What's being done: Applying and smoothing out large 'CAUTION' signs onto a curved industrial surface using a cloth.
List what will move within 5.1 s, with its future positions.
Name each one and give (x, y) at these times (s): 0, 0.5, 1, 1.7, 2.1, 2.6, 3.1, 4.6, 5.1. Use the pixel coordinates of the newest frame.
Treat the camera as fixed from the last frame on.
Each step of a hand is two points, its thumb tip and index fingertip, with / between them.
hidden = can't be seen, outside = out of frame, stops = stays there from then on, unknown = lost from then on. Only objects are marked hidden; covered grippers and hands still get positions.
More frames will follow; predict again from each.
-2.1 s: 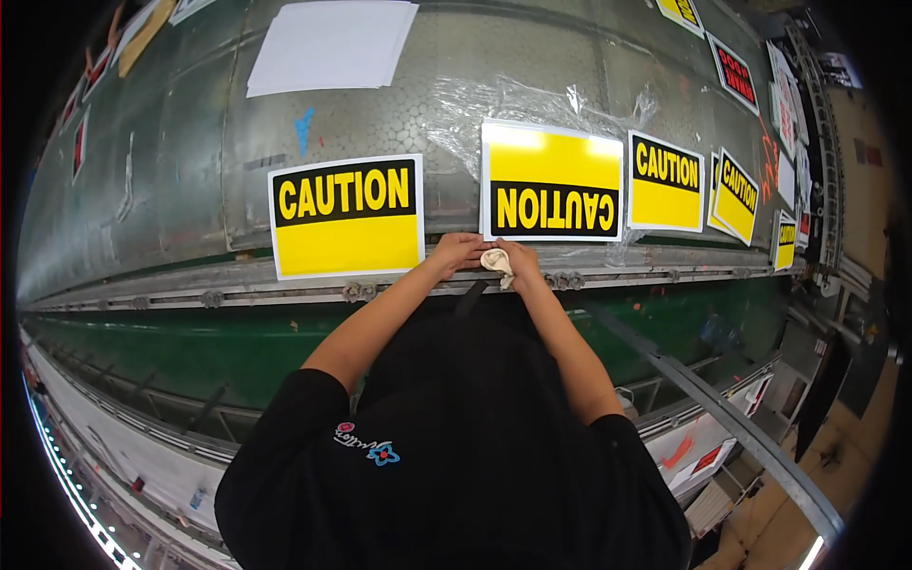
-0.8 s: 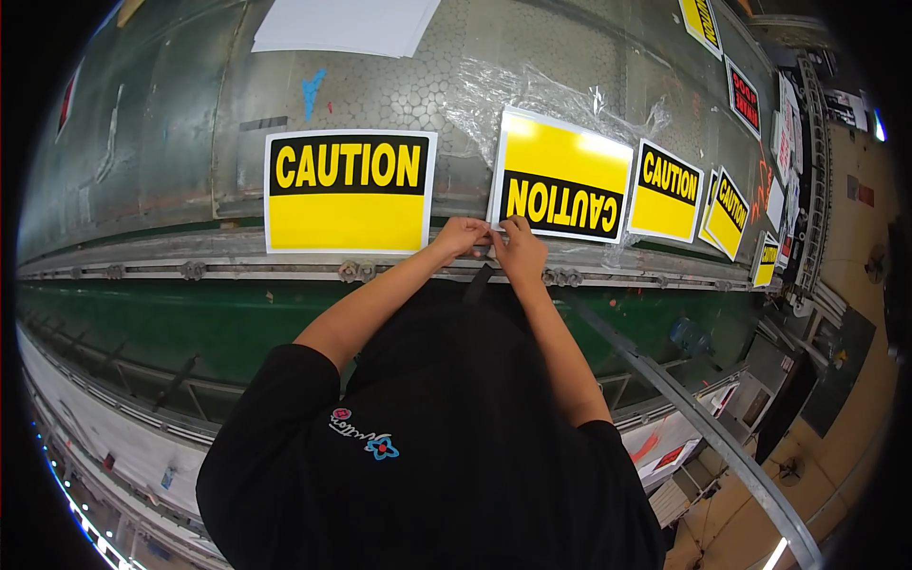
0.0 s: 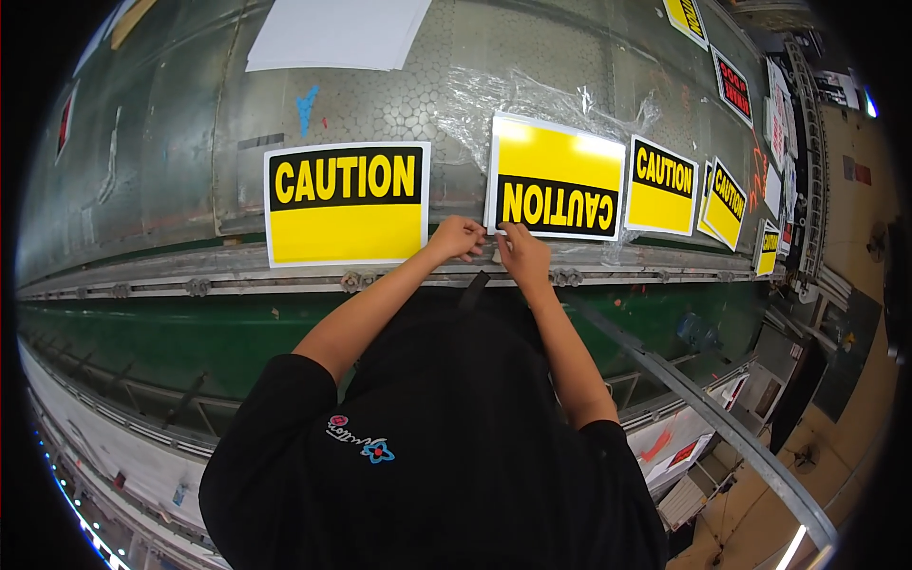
cream wiping cloth: hidden hidden hidden (553, 274) (631, 289) (653, 177) (567, 174) (551, 193) (659, 32)
yellow CAUTION sign: (557, 178) (557, 178) (558, 177) (580, 175) (581, 156) (515, 115) (488, 96) (418, 69) (425, 64)
left hand: (484, 232)/(485, 235) (483, 237)/(482, 238) (495, 219)/(492, 231) (548, 214)/(552, 216) (464, 212)/(487, 192) (454, 127)/(490, 121) (423, 136)/(482, 113) (306, 173)/(381, 98) (407, 208)/(452, 164)
right hand: (500, 238)/(503, 230) (493, 239)/(500, 230) (498, 241)/(504, 224) (596, 260)/(570, 248) (653, 243)/(645, 221) (660, 182)/(678, 164) (552, 218)/(568, 190) (563, 253)/(561, 231) (646, 92)/(656, 50)

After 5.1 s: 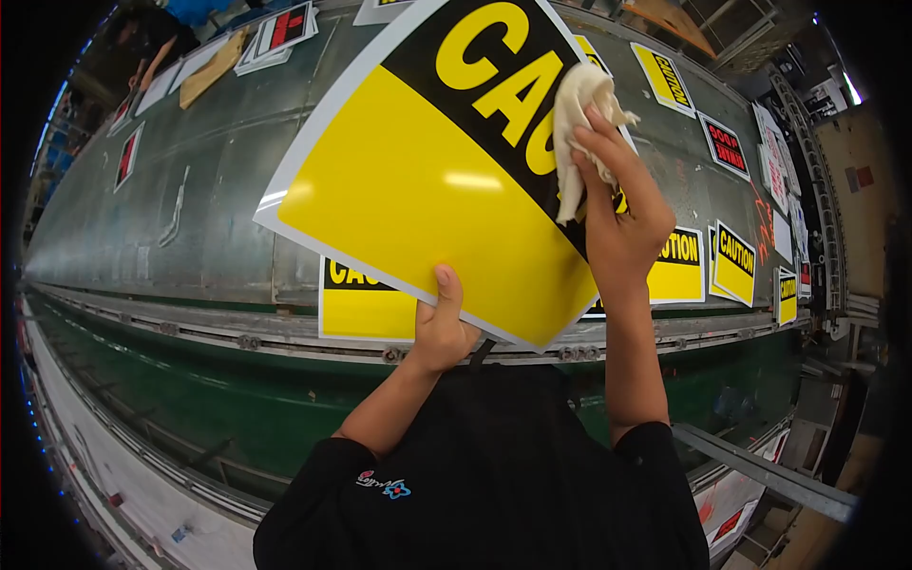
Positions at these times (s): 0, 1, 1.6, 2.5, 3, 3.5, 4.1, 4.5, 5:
cream wiping cloth: (583, 121) (645, 188) (625, 314) (628, 323) (642, 326) (614, 307) (527, 267) (512, 292) (490, 303)
yellow CAUTION sign: (449, 171) (444, 201) (586, 197) (560, 237) (584, 228) (529, 224) (432, 220) (409, 272) (400, 283)
white paper sheet: (362, 137) (362, 137) (362, 137) (384, 136) (376, 215) (383, 285) (363, 301) (412, 343) (412, 343)
left hand: (436, 266)/(468, 240) (411, 268)/(437, 250) (497, 261)/(501, 238) (383, 159)/(378, 144) (380, 270)/(375, 246) (426, 326)/(412, 305) (399, 314)/(388, 297) (299, 299)/(318, 292) (319, 286)/(320, 285)
right hand: (586, 166)/(580, 135) (670, 179)/(663, 170) (631, 269)/(613, 258) (634, 280)/(615, 275) (648, 285)/(630, 278) (617, 260)/(599, 257) (518, 220)/(508, 230) (492, 252)/(488, 264) (478, 272)/(478, 276)

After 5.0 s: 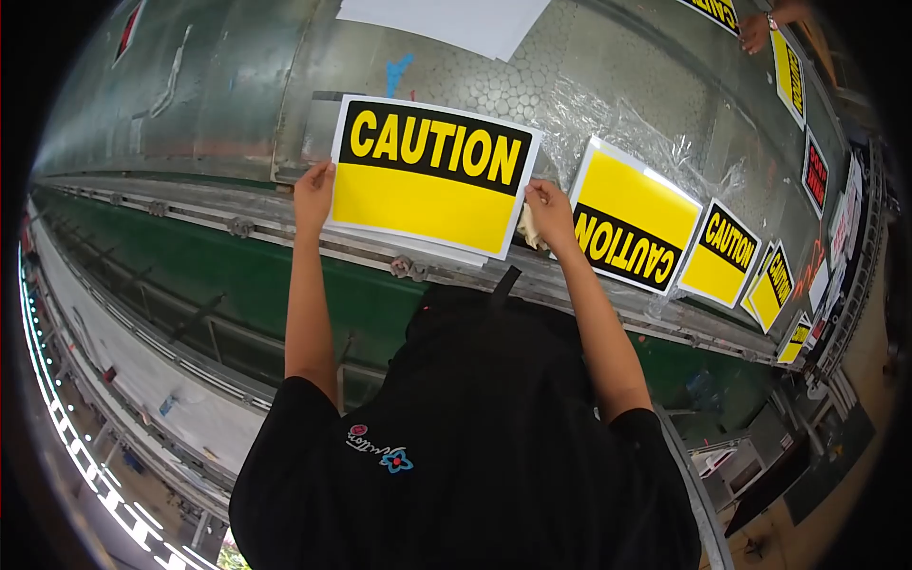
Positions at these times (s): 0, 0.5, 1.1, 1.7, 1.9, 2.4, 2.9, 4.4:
cream wiping cloth: (530, 227) (509, 239) (518, 199) (527, 162) (516, 143) (530, 242) (547, 269) (504, 233)
white paper sheet: hidden hidden hidden hidden hidden (452, 21) (453, 11) (425, 184)
left hand: (331, 166)/(333, 162) (333, 181)/(329, 172) (403, 141)/(399, 131) (447, 127)/(442, 124) (448, 88)/(445, 84) (452, 19)/outside (436, 10)/outside (341, 191)/(325, 177)
right hand: (527, 189)/(525, 191) (506, 210)/(512, 212) (513, 159)/(521, 140) (518, 118)/(521, 121) (508, 105)/(510, 107) (530, 217)/(530, 214) (554, 243)/(553, 242) (503, 196)/(512, 197)

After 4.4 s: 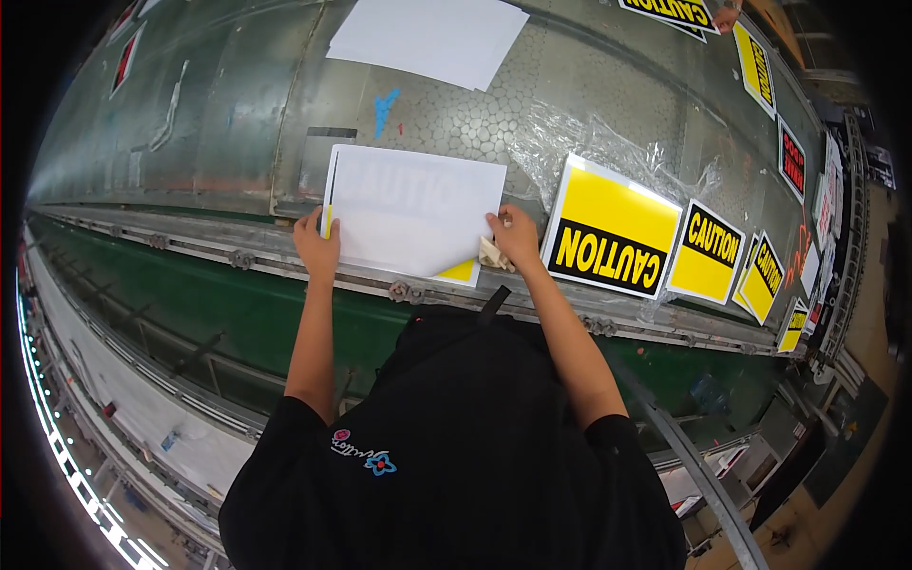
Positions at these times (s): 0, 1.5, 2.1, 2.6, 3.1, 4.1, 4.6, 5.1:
cream wiping cloth: (493, 254) (479, 270) (574, 309) hidden hidden hidden hidden hidden
left hand: (335, 223)/(319, 210) (328, 221)/(320, 218) (382, 208)/(379, 200) (519, 260)/(516, 262) (531, 261)/(529, 262) (532, 260)/(528, 261) (532, 261)/(529, 262) (562, 246)/(549, 255)
right hand: (490, 218)/(499, 218) (478, 257)/(486, 259) (581, 293)/(581, 300) (537, 274)/(542, 259) (538, 271)/(541, 256) (543, 271)/(548, 257) (545, 273)/(550, 264) (572, 276)/(576, 273)

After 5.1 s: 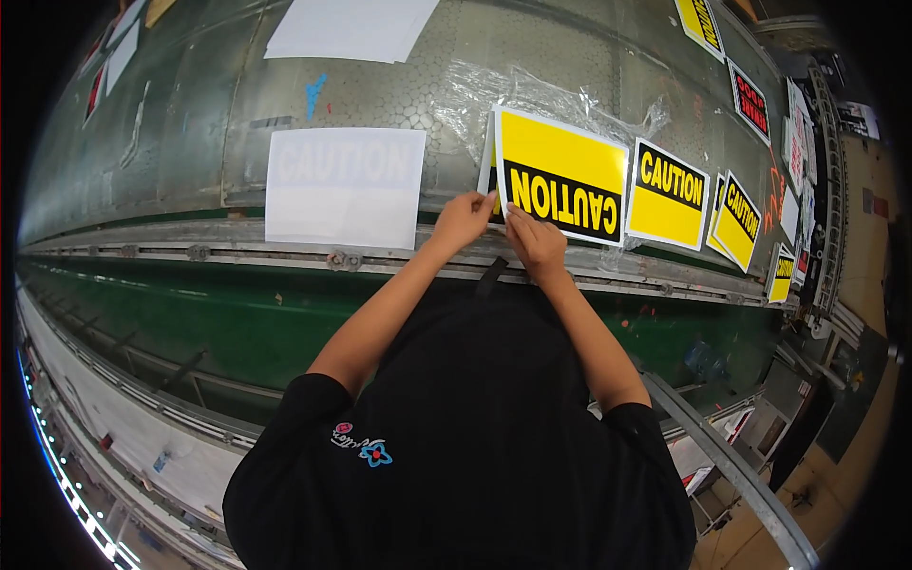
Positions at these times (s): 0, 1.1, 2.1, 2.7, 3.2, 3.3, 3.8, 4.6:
cream wiping cloth: hidden (674, 263) (644, 144) (619, 166) (781, 264) (772, 275) (605, 302) (673, 277)
yellow CAUTION sign: (561, 177) (614, 102) (463, 63) (477, 76) (519, 102) (523, 106) (490, 86) (651, 179)
left hand: (497, 197)/(489, 211) (288, 267)/(419, 159) (431, 213)/(439, 153) (439, 225)/(447, 158) (422, 226)/(434, 147) (427, 225)/(441, 149) (457, 178)/(445, 134) (596, 178)/(586, 164)
right hand: (512, 224)/(513, 218) (689, 200)/(675, 186) (639, 192)/(660, 162) (623, 230)/(637, 213) (778, 299)/(798, 276) (784, 304)/(803, 283) (620, 239)/(604, 221) (684, 239)/(681, 235)

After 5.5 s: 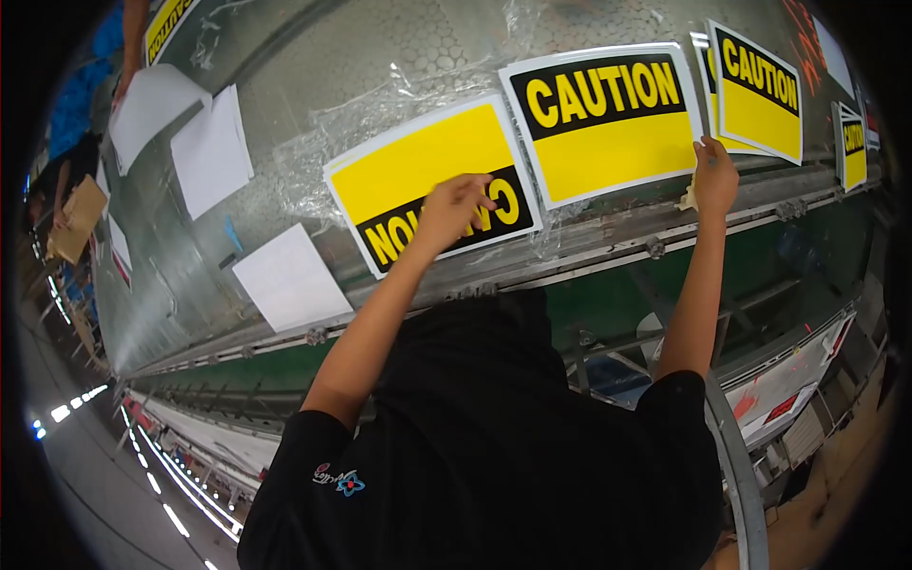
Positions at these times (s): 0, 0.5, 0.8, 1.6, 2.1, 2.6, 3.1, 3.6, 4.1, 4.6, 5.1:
cream wiping cloth: (690, 197) (604, 242) (605, 238) (581, 244) (457, 237) (449, 234) (451, 232) (444, 230) (436, 234) (423, 252) (472, 341)
yellow CAUTION sign: (430, 185) (430, 185) (434, 189) (429, 191) (422, 187) (420, 188) (420, 187) (419, 189) (406, 197) (405, 198) (367, 209)
left hand: (479, 186)/(485, 184) (358, 264)/(363, 266) (382, 271)/(386, 272) (386, 264)/(393, 261) (397, 254)/(409, 250) (404, 249)/(417, 249) (405, 251)/(418, 249) (406, 250)/(418, 250) (386, 257)/(396, 253) (384, 225)/(396, 215) (337, 252)/(351, 230)
right hand: (695, 149)/(700, 144) (540, 228)/(553, 230) (550, 223)/(560, 223) (518, 235)/(525, 230) (410, 266)/(393, 253) (414, 258)/(396, 251) (414, 258)/(398, 251) (414, 261)/(398, 253) (409, 268)/(393, 260) (403, 281)/(386, 276) (455, 295)/(464, 303)

